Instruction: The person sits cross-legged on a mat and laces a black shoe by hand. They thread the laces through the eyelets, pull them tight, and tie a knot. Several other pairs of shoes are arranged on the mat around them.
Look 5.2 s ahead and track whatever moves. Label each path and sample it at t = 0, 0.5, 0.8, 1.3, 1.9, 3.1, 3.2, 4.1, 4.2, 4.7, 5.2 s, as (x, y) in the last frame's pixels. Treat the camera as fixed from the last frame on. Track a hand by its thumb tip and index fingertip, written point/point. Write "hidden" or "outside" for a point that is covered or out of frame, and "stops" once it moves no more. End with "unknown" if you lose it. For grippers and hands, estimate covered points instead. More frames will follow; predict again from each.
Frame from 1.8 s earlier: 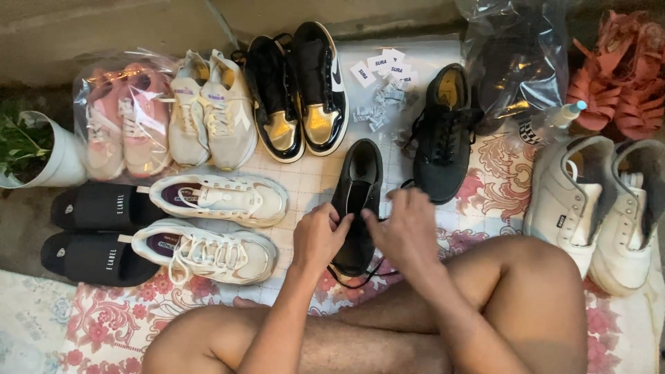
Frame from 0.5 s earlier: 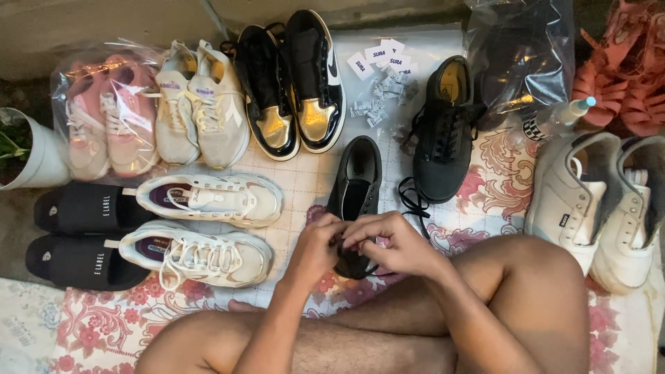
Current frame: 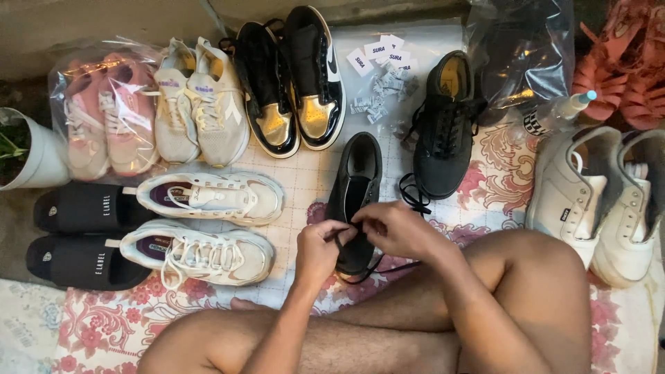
black shoelace: (351, 228) (344, 230) (337, 232) (305, 232) (318, 235) (319, 234) (318, 234) (321, 233) (327, 233) (327, 236) (320, 244)
left hand: (357, 234)/(354, 230) (344, 229)/(348, 227) (326, 218)/(328, 214) (245, 217)/(248, 217) (240, 211)/(244, 208) (137, 213)/(148, 213) (115, 216)/(132, 210) (275, 214)/(273, 216) (307, 215)/(308, 217) (315, 200)/(304, 200) (304, 216)/(324, 197)
right hand: (372, 231)/(357, 221) (357, 237)/(351, 234) (359, 239)/(353, 238) (359, 244)/(357, 241) (391, 264)/(373, 252) (413, 267)/(426, 248) (416, 265)/(428, 248) (367, 245)/(359, 221) (338, 257)/(330, 218) (319, 266)/(328, 273) (320, 291)/(335, 299)

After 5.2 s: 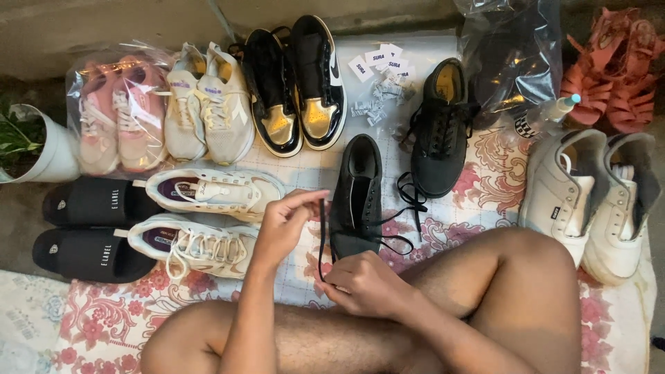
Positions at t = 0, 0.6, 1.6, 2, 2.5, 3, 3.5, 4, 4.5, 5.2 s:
black shoelace: (323, 239) (332, 242) (348, 225) (347, 227) (351, 227) (351, 227) (355, 229) (355, 227) (362, 233) (369, 229)
left hand: (308, 213)/(328, 195) (339, 209)/(342, 198) (346, 220)/(347, 213) (349, 223)/(350, 215) (338, 235)/(350, 213) (361, 210)/(347, 210) (347, 209)/(346, 216) stops
right hand: (323, 284)/(336, 291) (328, 323)/(347, 313) (368, 224)/(360, 215) (368, 226)/(360, 217) (365, 224)/(358, 214) (366, 228)/(358, 223) (365, 223)/(363, 222) (366, 218)/(365, 217) (379, 207)/(377, 203) (391, 181)/(389, 183)

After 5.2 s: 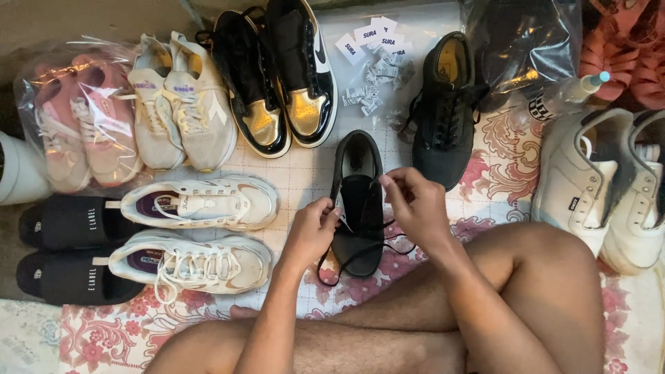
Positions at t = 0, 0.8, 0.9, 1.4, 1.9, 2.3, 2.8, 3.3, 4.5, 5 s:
black sneaker: (357, 202) (358, 200) (358, 201) (361, 199) (362, 190) (365, 184) (366, 184) (368, 181) (362, 187) (357, 188)
black shoelace: (363, 237) (359, 246) (359, 248) (364, 247) (359, 243) (333, 245) (304, 208) (348, 218) (351, 219) (353, 224)
left hand: (338, 211)/(337, 215) (341, 221)/(340, 227) (340, 221)/(340, 226) (340, 226)/(340, 224) (348, 228)/(340, 212) (323, 212)/(322, 183) (255, 196)/(262, 179) (364, 225)/(344, 226) (345, 217)/(343, 212) (351, 225)/(349, 221)
right hand: (386, 181)/(384, 182) (368, 215)/(381, 220) (366, 216)/(380, 219) (357, 217)/(372, 199) (363, 204)/(368, 188) (365, 198)/(370, 184) (365, 198)/(372, 184) (367, 195)/(374, 185) (359, 200)/(368, 186) (360, 202)/(367, 185)

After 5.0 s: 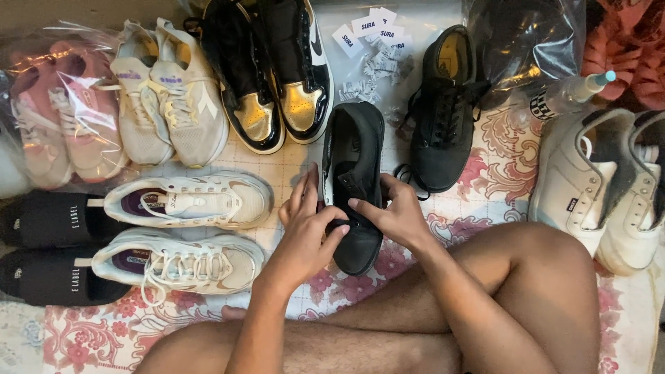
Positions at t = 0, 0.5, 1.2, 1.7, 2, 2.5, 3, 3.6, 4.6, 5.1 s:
black sneaker: (352, 186) (349, 188) (349, 186) (350, 186) (355, 181) (352, 187) (344, 205) (343, 207) stops
black shoelace: (348, 223) (348, 225) (350, 222) (352, 223) (355, 218) (348, 226) (337, 236) (332, 240) (344, 244) (332, 256)
left hand: (346, 225)/(344, 220) (342, 228)/(346, 226) (352, 236)/(350, 222) (353, 232)/(349, 225) (355, 227)/(353, 219) (342, 231)/(334, 230) (324, 241)/(321, 239) (323, 242)/(320, 245) (307, 261)/(304, 261) (324, 265)/(318, 264)
right hand: (355, 200)/(362, 182) (351, 197)/(361, 183) (359, 185)/(361, 179) (362, 182)/(362, 176) (371, 175)/(368, 173) (364, 182)/(362, 178) (353, 201)/(365, 198) (338, 246)/(329, 238) (375, 272)/(364, 253) (338, 265)/(334, 262)

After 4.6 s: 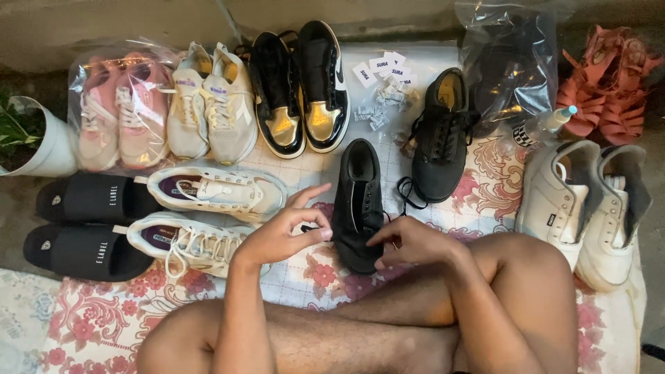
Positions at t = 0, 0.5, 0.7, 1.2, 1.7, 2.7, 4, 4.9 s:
left hand: (331, 235)/(328, 236) (344, 242)/(337, 243) (342, 241)/(335, 243) (321, 227)/(320, 232) (331, 236)/(329, 238) (339, 240)/(339, 239) (344, 222)/(338, 231) (345, 227)/(345, 227)
right hand: (382, 266)/(373, 252) (354, 247)/(351, 245) (362, 252)/(362, 253) (382, 255)/(388, 258) (376, 242)/(369, 232) (372, 259)/(372, 259) (380, 271)/(379, 272) (380, 269)/(379, 271)

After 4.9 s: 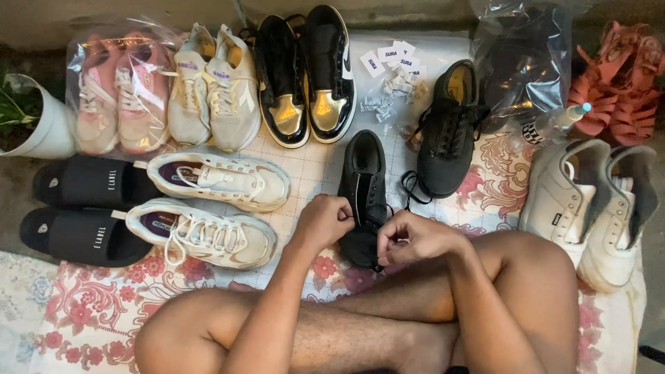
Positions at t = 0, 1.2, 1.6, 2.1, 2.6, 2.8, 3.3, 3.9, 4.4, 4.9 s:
black shoelace: (369, 229) (372, 229) (370, 230) (369, 230) (370, 228) (372, 228) (370, 226) (346, 220) (337, 216) (353, 228)
left hand: (350, 221)/(349, 220) (343, 237)/(347, 242) (353, 235)/(346, 229) (337, 233)/(333, 231) (359, 237)/(354, 219) (357, 242)/(352, 233) (371, 229)/(372, 238) (300, 186)/(309, 186) (278, 181)/(289, 179) (360, 243)/(350, 239)
right hand: (385, 264)/(384, 266) (382, 237)/(382, 237) (377, 248)/(379, 245) (381, 241)/(382, 238) (389, 233)/(391, 233) (382, 229)/(385, 229) (369, 216)/(364, 214) (369, 247)/(370, 245) (376, 256)/(373, 253) (359, 247)/(356, 247)

